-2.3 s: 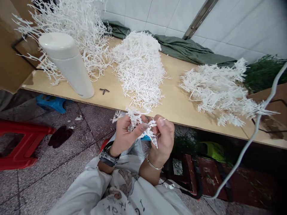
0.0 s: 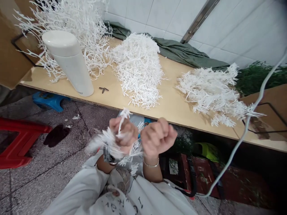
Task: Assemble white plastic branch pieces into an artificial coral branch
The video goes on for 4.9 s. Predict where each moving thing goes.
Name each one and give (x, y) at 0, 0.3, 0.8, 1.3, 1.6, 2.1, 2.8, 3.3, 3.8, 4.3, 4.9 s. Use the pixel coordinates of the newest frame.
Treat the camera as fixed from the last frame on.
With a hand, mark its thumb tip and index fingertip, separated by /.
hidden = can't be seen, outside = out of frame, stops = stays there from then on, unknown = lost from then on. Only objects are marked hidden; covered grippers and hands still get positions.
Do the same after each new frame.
white plastic coral branch: hidden (132, 134) (133, 130) (128, 144) (140, 134) (140, 125) (130, 119) (132, 126) (132, 130) (130, 128) (129, 128)
right hand: (168, 129)/(159, 138) (171, 102)/(161, 108) (138, 126)/(136, 120) (187, 129)/(167, 123) (171, 98)/(166, 92) (167, 90)/(163, 83) (133, 124)/(134, 111) (149, 116)/(142, 107) (124, 127)/(135, 111) (132, 141)/(134, 121) (137, 115)/(138, 116)

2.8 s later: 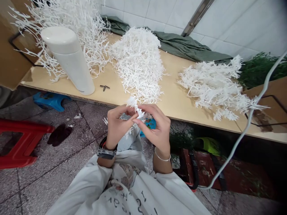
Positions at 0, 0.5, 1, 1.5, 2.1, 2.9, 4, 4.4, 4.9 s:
white plastic coral branch: (134, 116) (136, 123) (135, 126) (134, 125) (133, 125) (135, 129) (133, 125) (126, 119) (132, 122)
small white plastic sprig: hidden hidden hidden hidden hidden hidden hidden (157, 90) (154, 101)
left hand: (137, 113)/(136, 116) (139, 114)/(141, 103) (137, 112)/(139, 112) (134, 110)/(132, 123) (144, 117)/(141, 120) (151, 118)/(141, 129) (141, 109)/(137, 122) (128, 100)/(129, 107) (138, 104)/(134, 111)
right hand: (137, 121)/(138, 108) (152, 112)/(145, 103) (128, 124)/(138, 108) (136, 138)/(137, 118) (140, 112)/(141, 113) (156, 109)/(161, 126) (155, 101)/(155, 114) (155, 89)/(162, 84) (136, 112)/(142, 115)

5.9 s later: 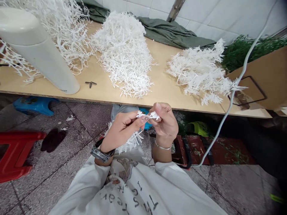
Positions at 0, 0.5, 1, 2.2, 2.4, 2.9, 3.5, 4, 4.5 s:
white plastic coral branch: (132, 131) (115, 129) (115, 120) (112, 142) (102, 129) (111, 119) (123, 129) (128, 130) (130, 132)
small white plastic sprig: (154, 115) (217, 73) hidden (207, 68) (185, 66) (130, 109) (143, 121) (144, 122) (151, 123)
left hand: (146, 119)/(142, 130) (115, 120)/(119, 136) (119, 104)/(120, 116) (121, 125)/(118, 143) (97, 109)/(102, 125) (127, 106)/(129, 116) (138, 129)/(128, 141) (144, 124)/(134, 141) (147, 123)/(140, 135)
right hand: (155, 103)/(159, 118) (224, 62)/(205, 89) (154, 87)/(138, 88) (129, 90)/(131, 105) (131, 86)/(134, 102) (126, 103)/(136, 117) (147, 112)/(150, 126) (139, 120)/(149, 130) (154, 114)/(158, 128)

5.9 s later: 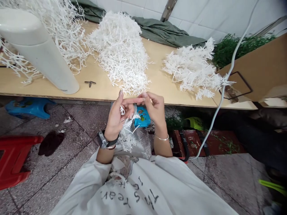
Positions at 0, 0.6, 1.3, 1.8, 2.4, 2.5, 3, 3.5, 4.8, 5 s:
white plastic coral branch: (127, 127) (128, 120) (137, 113) (144, 117) (145, 131) (138, 132) (130, 111) (133, 117) (127, 112) (128, 114)
left hand: (123, 91)/(142, 103) (114, 98)/(130, 87) (139, 107)/(139, 111) (150, 117)/(149, 121) (148, 125)/(139, 133) (138, 121)/(134, 129) (134, 110)/(141, 113) (140, 120)/(141, 129) (130, 102)/(128, 117) (136, 107)/(126, 121)
right hand: (144, 94)/(137, 102) (139, 114)/(139, 113) (150, 107)/(145, 103) (151, 110)/(150, 116) (160, 112)/(154, 125) (174, 103)/(158, 117) (143, 77)/(147, 76) (142, 113)/(139, 126) (146, 100)/(137, 118) (142, 109)/(149, 123)

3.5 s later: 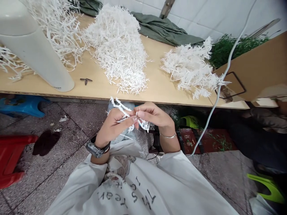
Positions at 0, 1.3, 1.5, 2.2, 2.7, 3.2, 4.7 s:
white plastic coral branch: (130, 116) (125, 111) (125, 113) (118, 105) (125, 111) (122, 120) (107, 109)
left hand: (138, 120)/(138, 129) (127, 101)/(125, 116) (133, 106)/(123, 121) (114, 96)/(124, 93) (128, 99)/(132, 106) (120, 106)/(122, 116) (102, 95)/(108, 106)
right hand: (139, 112)/(137, 125) (144, 99)/(135, 117) (140, 108)/(147, 122) (142, 82)/(141, 86) (144, 97)/(147, 111) (172, 67)/(166, 76) (140, 81)/(138, 86)

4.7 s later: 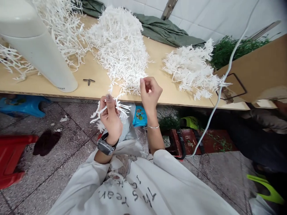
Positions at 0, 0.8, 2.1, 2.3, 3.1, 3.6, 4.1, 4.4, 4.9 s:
white plastic coral branch: (112, 110) (128, 127) (139, 115) (137, 117) (134, 117) (133, 117) (129, 114) (132, 113) (153, 124)
left hand: (108, 96)/(113, 107) (113, 100)/(116, 116) (123, 93)/(133, 87) (120, 92)/(130, 85) (129, 95)/(137, 93) (122, 93)/(132, 88) (113, 91)/(121, 84) (116, 89)/(130, 85) (153, 112)/(152, 124)
right hand: (144, 82)/(141, 87) (184, 142)/(172, 139) (158, 93)/(147, 83) (171, 110)/(142, 109) (136, 111)/(136, 117) (141, 105)/(140, 113) (148, 94)/(145, 96) (138, 114)/(137, 117) (160, 103)/(147, 105)

